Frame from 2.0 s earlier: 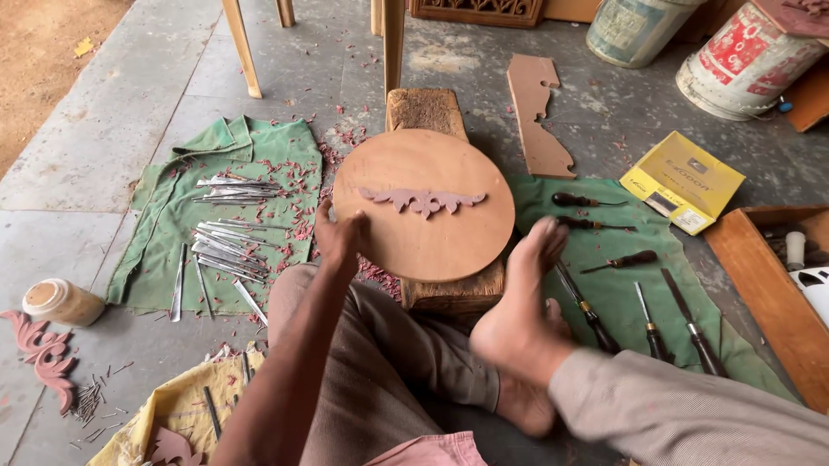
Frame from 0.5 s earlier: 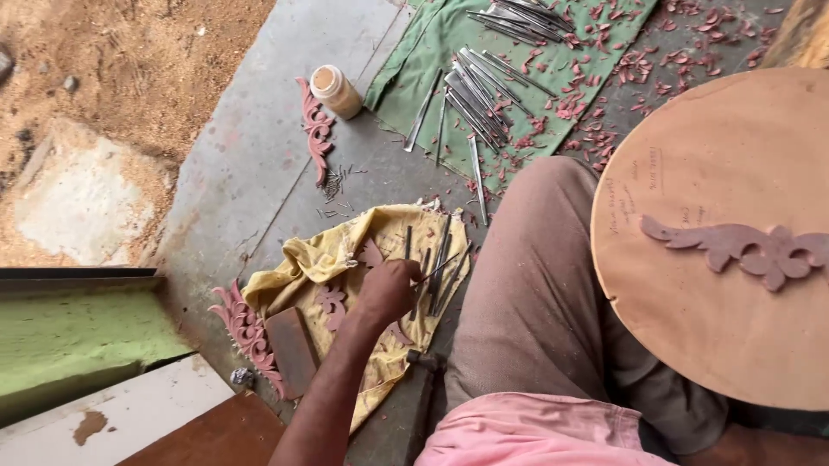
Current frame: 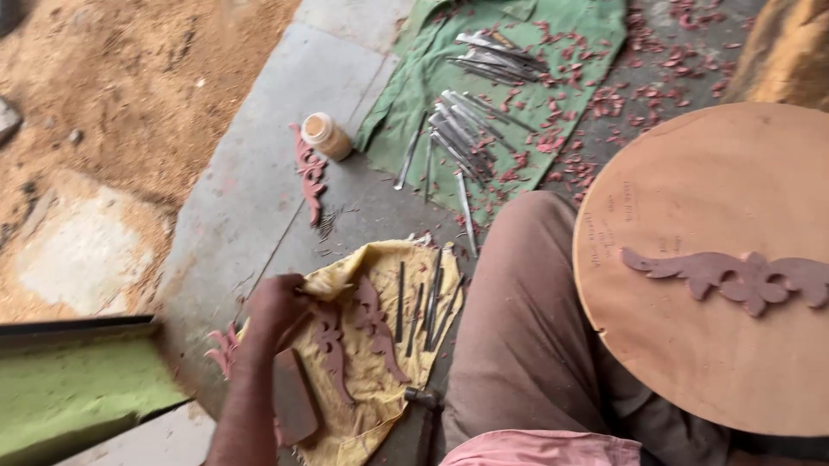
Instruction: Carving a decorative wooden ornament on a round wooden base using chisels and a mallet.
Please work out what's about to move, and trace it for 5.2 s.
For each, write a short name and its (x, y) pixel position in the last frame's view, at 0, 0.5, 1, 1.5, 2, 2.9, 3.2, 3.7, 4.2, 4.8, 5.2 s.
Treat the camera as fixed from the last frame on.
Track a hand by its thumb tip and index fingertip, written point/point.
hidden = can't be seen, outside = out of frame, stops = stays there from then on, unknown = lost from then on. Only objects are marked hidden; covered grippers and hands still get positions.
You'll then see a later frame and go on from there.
thin dark metal chisel: (438, 242) (473, 156) (811, 199) (809, 206) (809, 206) (807, 216) (817, 218) outside outside outside (770, 206)
yellow cloth: (369, 337) (448, 233) stops
left hand: (306, 300)/(305, 286) (464, 121)/(471, 113) (826, 232)/(805, 225) (817, 238)/(796, 228) (819, 240)/(800, 234) (803, 246)/(801, 246) (804, 247)/(809, 251) (814, 251)/(815, 255) (825, 262)/(820, 264) outside (783, 236)/(776, 220)

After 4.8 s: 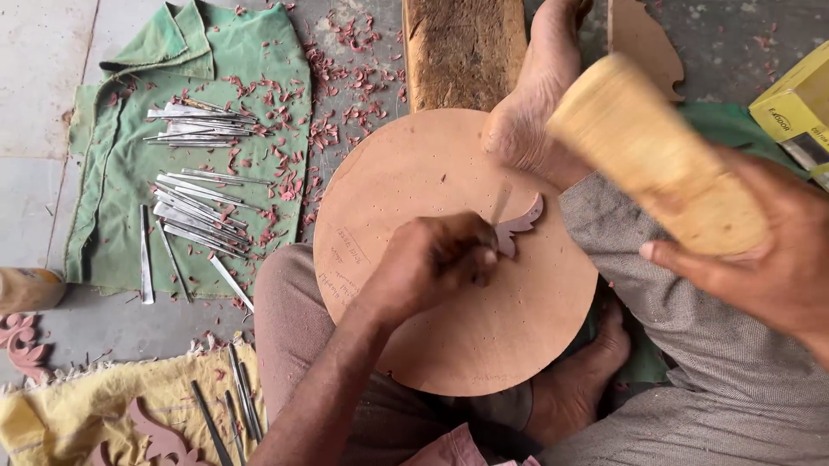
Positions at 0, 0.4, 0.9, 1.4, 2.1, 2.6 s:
thin dark metal chisel: (494, 223) (435, 216) (440, 215) (440, 217) (435, 220) (434, 228)
wooden mallet: (661, 162) (630, 176) (585, 169) (537, 120) (483, 125) (481, 111)
left hand: (487, 255)/(490, 250) (453, 237)/(445, 225) (453, 240)/(448, 222) (456, 240)/(449, 234) (457, 240)/(443, 244) (457, 243)/(442, 253)
right hand: (651, 247)/(675, 152) (633, 262)/(656, 169) (599, 260)/(614, 143) (567, 217)/(570, 93) (542, 185)/(515, 83) (548, 180)/(509, 65)

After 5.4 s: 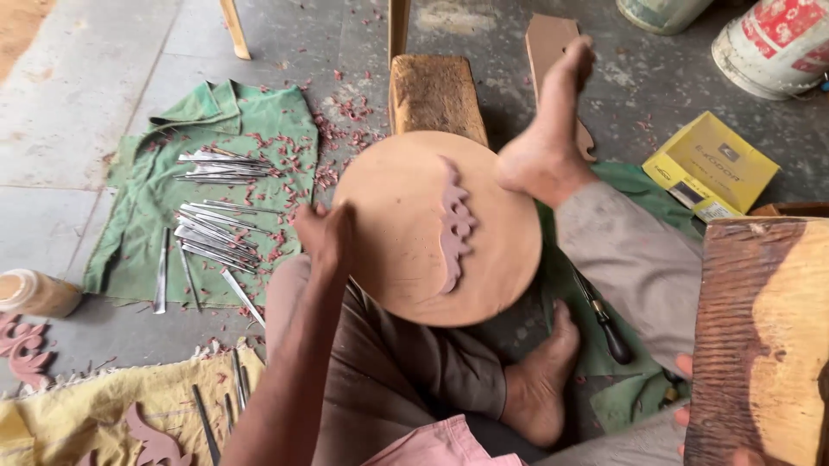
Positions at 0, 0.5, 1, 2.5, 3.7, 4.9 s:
round wooden base: (437, 228) (425, 276) stops
pink carved wooden ornament: (455, 224) (437, 244) stops
thin dark metal chisel: hidden (398, 379) (386, 206) (441, 207) (445, 213) (455, 217)
wooden mallet: hidden hidden hidden (544, 154) (518, 171) (535, 183)
left hand: (352, 207)/(335, 211) (429, 403)/(414, 377) (404, 226)/(402, 233) (442, 228)/(442, 223) (438, 234)/(443, 228) (449, 241)/(450, 235)

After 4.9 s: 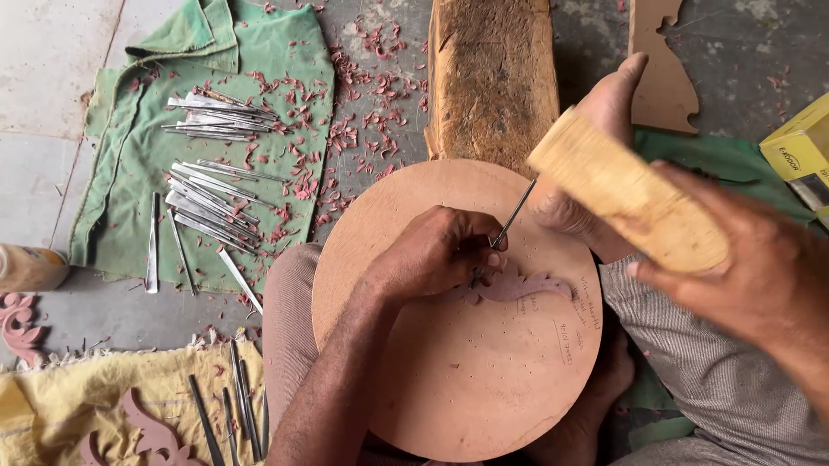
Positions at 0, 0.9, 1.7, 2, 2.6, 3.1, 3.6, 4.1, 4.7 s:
thin dark metal chisel: (505, 229) (509, 241) (458, 212) (475, 221) (474, 225) (468, 222) (461, 225) (461, 230) (457, 232)
wooden mallet: (630, 193) (654, 212) (644, 235) (623, 209) (563, 161) (558, 137) (568, 93) (551, 139) (535, 157)
left hand: (493, 261)/(494, 254) (493, 266)/(498, 263) (472, 237)/(469, 228) (476, 252)/(483, 236) (479, 251)/(481, 248) (476, 248)/(470, 250) (472, 252)/(464, 248) (473, 255)/(463, 256) (473, 259)/(461, 263)
right hand: (638, 264)/(673, 169) (649, 280)/(693, 204) (627, 314)/(671, 240) (616, 298)/(659, 206) (588, 240)/(612, 126) (589, 221)/(605, 99) (591, 200)/(594, 84) (599, 196)/(588, 88) (592, 193)/(578, 99)

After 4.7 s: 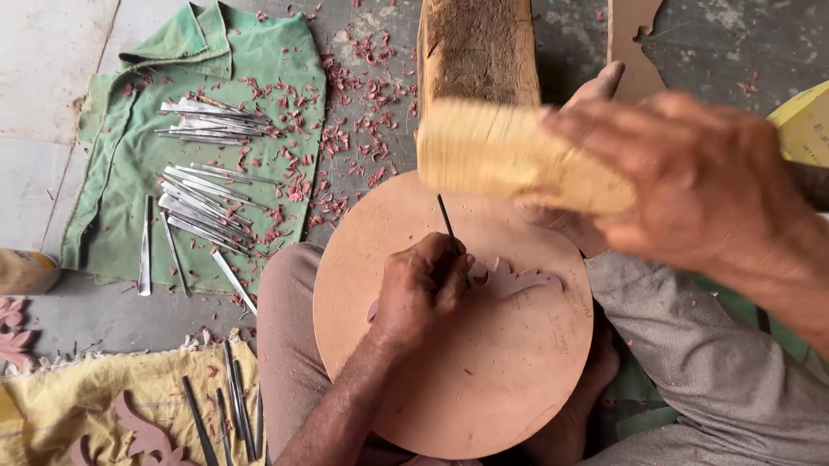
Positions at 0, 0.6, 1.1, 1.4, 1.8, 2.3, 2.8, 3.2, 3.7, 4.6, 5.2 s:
round wooden base: (453, 312) (453, 312) (453, 312) (453, 312) (453, 312) (453, 312) (453, 312) (453, 312) (467, 299) (432, 273) (432, 273)
pink carved wooden ornament: (477, 278) (477, 278) (477, 278) (477, 278) (477, 278) (477, 278) (477, 278) (477, 278) (475, 269) (431, 277) (431, 277)
thin dark metal chisel: (451, 233) (445, 239) (443, 243) (447, 244) (457, 254) hidden hidden hidden (387, 164) (316, 298) (452, 232)
wooden mallet: (527, 158) (527, 156) (521, 163) (544, 114) (531, 190) (759, 257) (740, 315) (746, 318) (760, 284) (736, 303) (729, 291)
left hand: (467, 259)/(455, 263) (464, 262)/(455, 265) (463, 263)/(459, 266) (465, 266)/(461, 268) (469, 276)/(465, 278) (485, 348)/(490, 325) (533, 417)/(533, 402) (429, 193)/(412, 204) (402, 181)/(368, 177) (333, 318)/(326, 318) (457, 258)/(453, 243)
right hand: (583, 192)/(568, 101) (585, 199)/(564, 115) (565, 208)/(558, 104) (573, 212)/(562, 109) (601, 238)/(576, 146) (733, 290)/(728, 271) (759, 288)/(714, 285) (781, 289)/(719, 266) (812, 277)/(742, 247) (780, 295)/(726, 267) (734, 299)/(719, 271)

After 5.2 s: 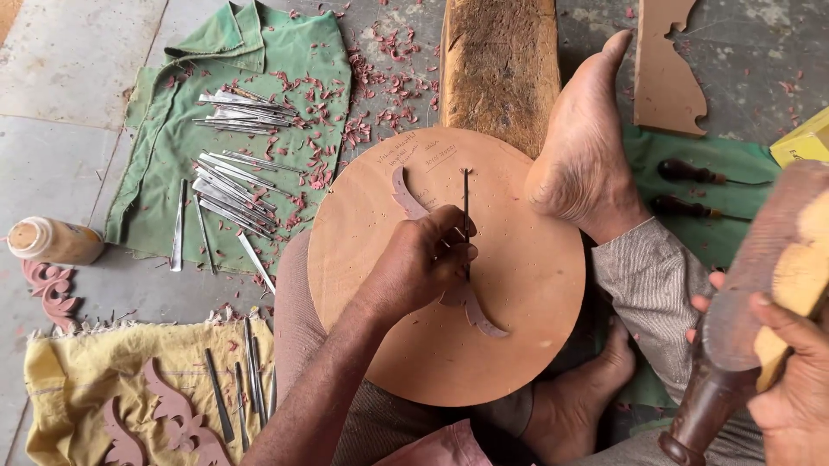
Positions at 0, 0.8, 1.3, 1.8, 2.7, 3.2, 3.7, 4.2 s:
thin dark metal chisel: (466, 227) (469, 226) (472, 226) (475, 228) (482, 236) (488, 245) (465, 264) (365, 117)
wooden mallet: (758, 291) (627, 174) (584, 150) (583, 156) (610, 160) (599, 205) (712, 180) (757, 283)
left hand: (470, 252)/(468, 237) (472, 252)/(469, 240) (476, 251)/(471, 244) (474, 255)/(472, 249) (478, 266)/(475, 259) (478, 271)/(484, 263) (463, 260)/(476, 247) (394, 151)/(369, 151)
right hand: (763, 299)/(747, 271) (615, 270)/(648, 186) (592, 253)/(631, 150) (601, 247)/(622, 143) (618, 251)/(642, 153) (617, 265)/(643, 171) (670, 272)/(713, 210) (787, 280)/(726, 248)

